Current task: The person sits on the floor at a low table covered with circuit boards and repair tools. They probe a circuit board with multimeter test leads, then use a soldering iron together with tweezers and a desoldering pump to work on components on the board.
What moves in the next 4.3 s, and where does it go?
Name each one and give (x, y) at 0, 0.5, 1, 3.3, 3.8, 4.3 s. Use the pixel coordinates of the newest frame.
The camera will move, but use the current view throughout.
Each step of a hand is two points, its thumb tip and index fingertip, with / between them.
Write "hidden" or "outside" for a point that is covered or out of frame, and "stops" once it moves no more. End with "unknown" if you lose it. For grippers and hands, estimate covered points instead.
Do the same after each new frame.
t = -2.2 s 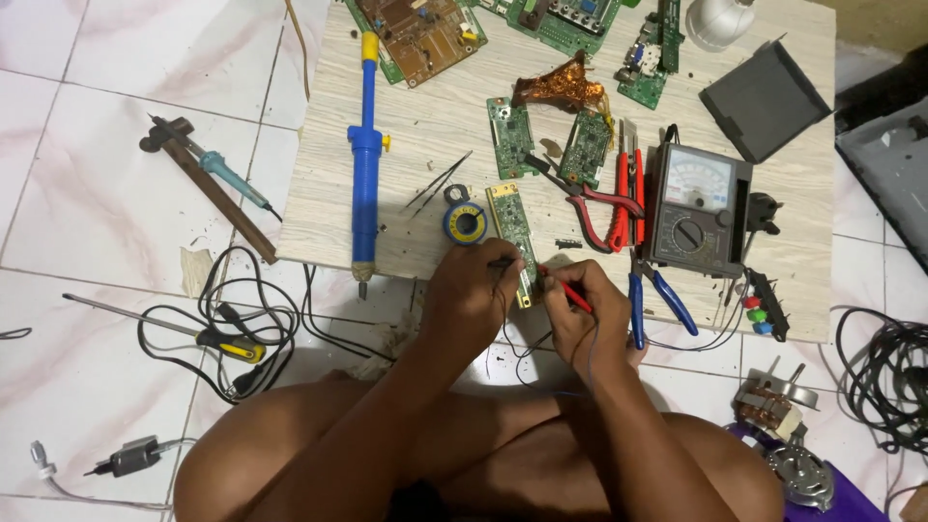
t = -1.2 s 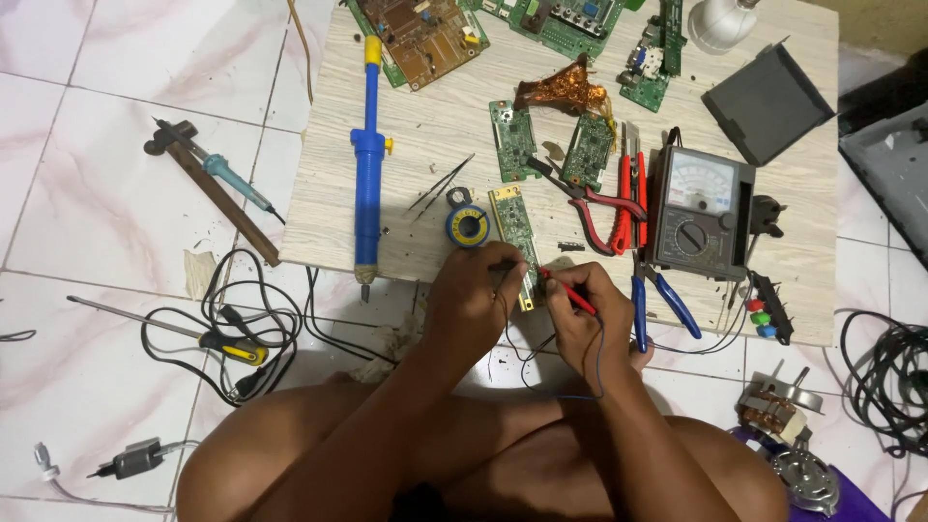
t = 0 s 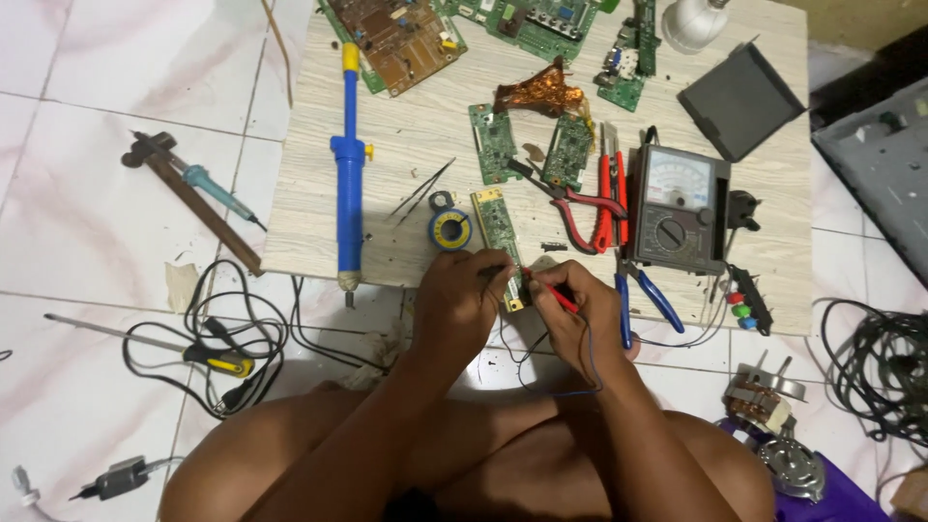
red multimeter probe: (560, 299) (565, 305) (573, 319) hidden hidden (509, 400)
black multimeter probe: (490, 271) (496, 276) (499, 270) hidden hidden (446, 378)
left hand: (510, 272)/(506, 265) (512, 276)/(507, 280) (499, 289)/(494, 282) (460, 292)/(465, 276) (388, 310)/(386, 295) (479, 366)/(476, 351)
right hand: (538, 286)/(536, 285) (542, 297)/(542, 292) (564, 328)/(558, 310) (572, 230)/(575, 218) (572, 263)/(566, 263) (486, 397)/(483, 373)

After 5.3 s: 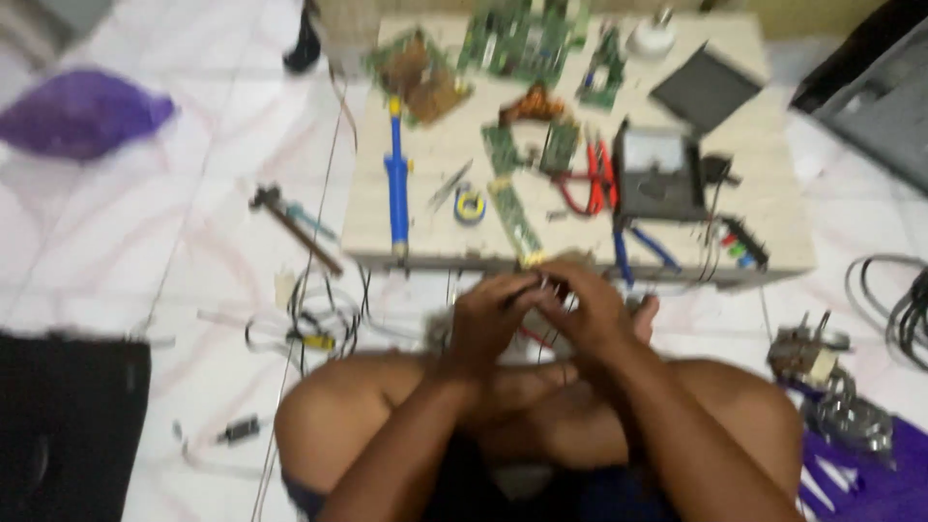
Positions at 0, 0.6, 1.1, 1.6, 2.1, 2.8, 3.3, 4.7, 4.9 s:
red multimeter probe: hidden (507, 300) (487, 333) (504, 338) (484, 309) (494, 316) hidden hidden hidden
black multimeter probe: (518, 294) (624, 265) (610, 283) (597, 284) (563, 276) hidden hidden hidden hidden
left hand: (545, 294)/(537, 280) (520, 302)/(509, 279) (514, 245)/(523, 232) (527, 252)/(532, 230) (519, 271)/(535, 245) (523, 283)/(520, 259) (542, 293)/(532, 278) (505, 249)/(503, 261) (505, 252)/(501, 263)
right hand: (538, 296)/(542, 269) (582, 252)/(590, 253) (569, 237)/(565, 242) (566, 241)/(559, 235) (602, 278)/(572, 251) (576, 267)/(564, 253) (551, 290)/(548, 266) (530, 330)/(541, 335) (530, 327)/(542, 336)

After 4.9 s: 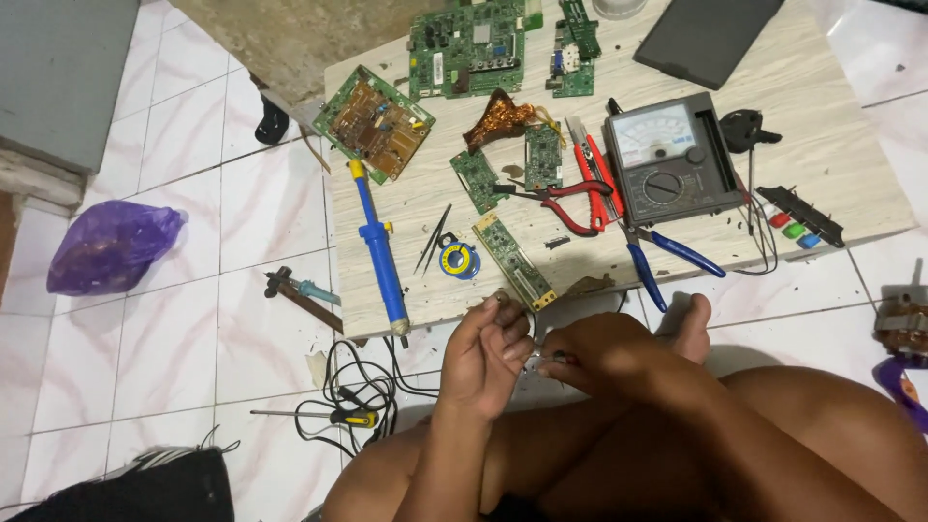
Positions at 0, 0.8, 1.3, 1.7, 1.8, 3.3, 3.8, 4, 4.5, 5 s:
light blue soldering iron: (307, 287) (307, 287) (307, 287) (307, 287) (307, 287) (307, 287) (288, 283) (295, 281) (288, 283) (261, 279)
left hand: (492, 299)/(490, 311) (529, 322)/(540, 317) (534, 322)/(544, 326) (524, 322)/(536, 322) (528, 324)/(538, 324) (307, 291)/(321, 291) (290, 284)/(268, 289) (287, 290)/(258, 286) (293, 285)/(309, 289) (272, 287)/(285, 287)
right hand: (549, 364)/(567, 367) (551, 331)/(541, 328) (555, 333)/(548, 331) (560, 330)/(550, 330) (559, 332)/(549, 329) (581, 300)/(588, 292) (606, 295)/(602, 293) (593, 288)/(589, 292) (567, 297)/(571, 290) (548, 294)/(546, 286)

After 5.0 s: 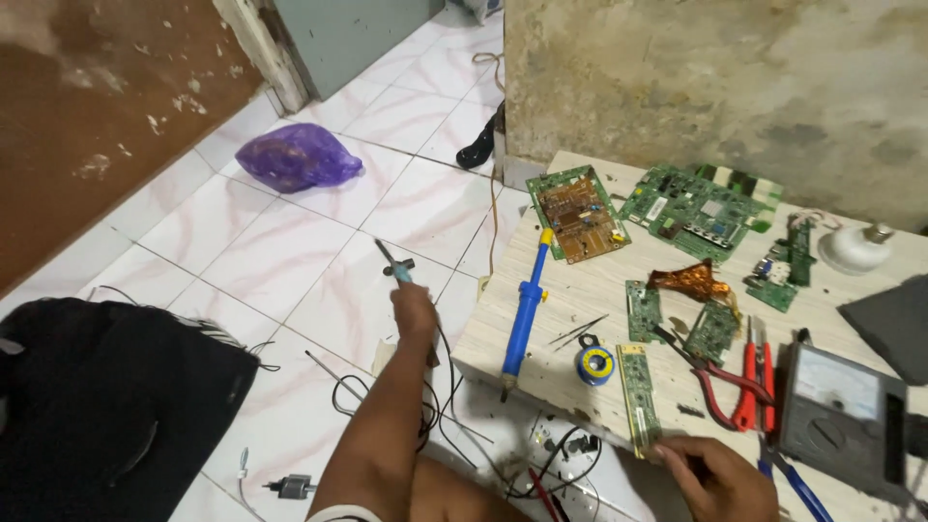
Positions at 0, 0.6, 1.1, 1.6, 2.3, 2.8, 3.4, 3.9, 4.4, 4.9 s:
light blue soldering iron: (402, 273) (620, 384) (729, 495) (794, 506) (730, 461) (719, 456) (734, 458) (741, 464) (727, 464) (709, 471)
left hand: (414, 286)/(419, 292) (626, 487)/(627, 486) outside (615, 436)/(620, 424) (652, 464)/(654, 443) (659, 460)/(658, 453) (655, 473)/(655, 463) (659, 473)/(664, 461) (652, 484)/(655, 471) (645, 489)/(650, 483)
right hand: (665, 458)/(665, 450) outside/(685, 490) outside/(714, 518) outside/(831, 520) (680, 493)/(713, 477) (674, 483)/(702, 474) (676, 485)/(721, 478) (693, 497)/(739, 491) (681, 503)/(719, 483) (670, 508)/(696, 488)

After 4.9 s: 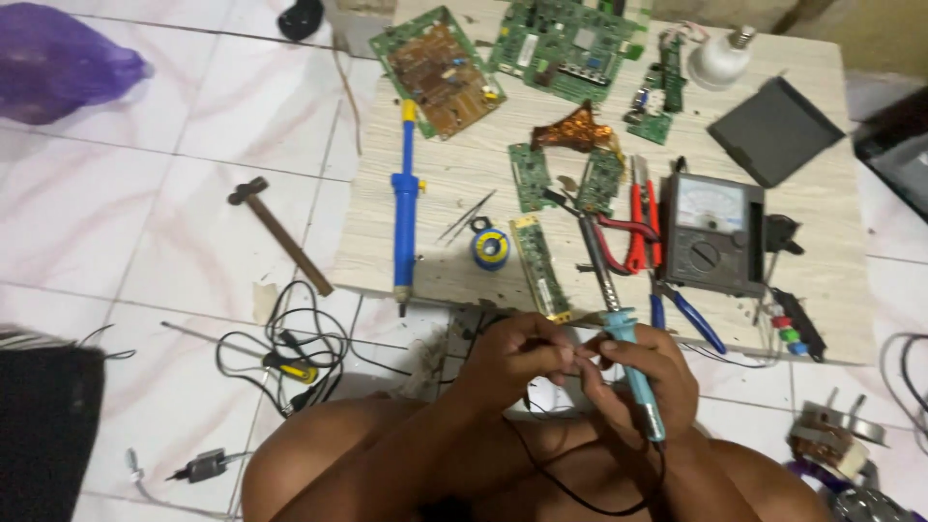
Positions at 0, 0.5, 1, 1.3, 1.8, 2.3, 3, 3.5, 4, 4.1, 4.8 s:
light blue soldering iron: (619, 323) (694, 304) (699, 305) (711, 307) (689, 310) (695, 297) (701, 301) (694, 308) stops
black tweezers: (468, 215) (468, 215) (471, 204) (434, 231) (542, 325) (571, 345) (580, 337) (580, 349) stops
left hand: (561, 358)/(564, 350) (455, 234)/(458, 217) (469, 233)/(470, 207) (456, 244)/(466, 233) (570, 343)/(569, 322) (586, 382)/(604, 336) (584, 362)/(604, 336) (589, 365)/(594, 345) stops
right hand: (586, 371)/(609, 348) (636, 350)/(680, 327) (643, 344)/(688, 324) (659, 356)/(696, 329) (633, 363)/(686, 338) (646, 353)/(703, 321) (641, 349)/(702, 328) (636, 357)/(695, 337) stops

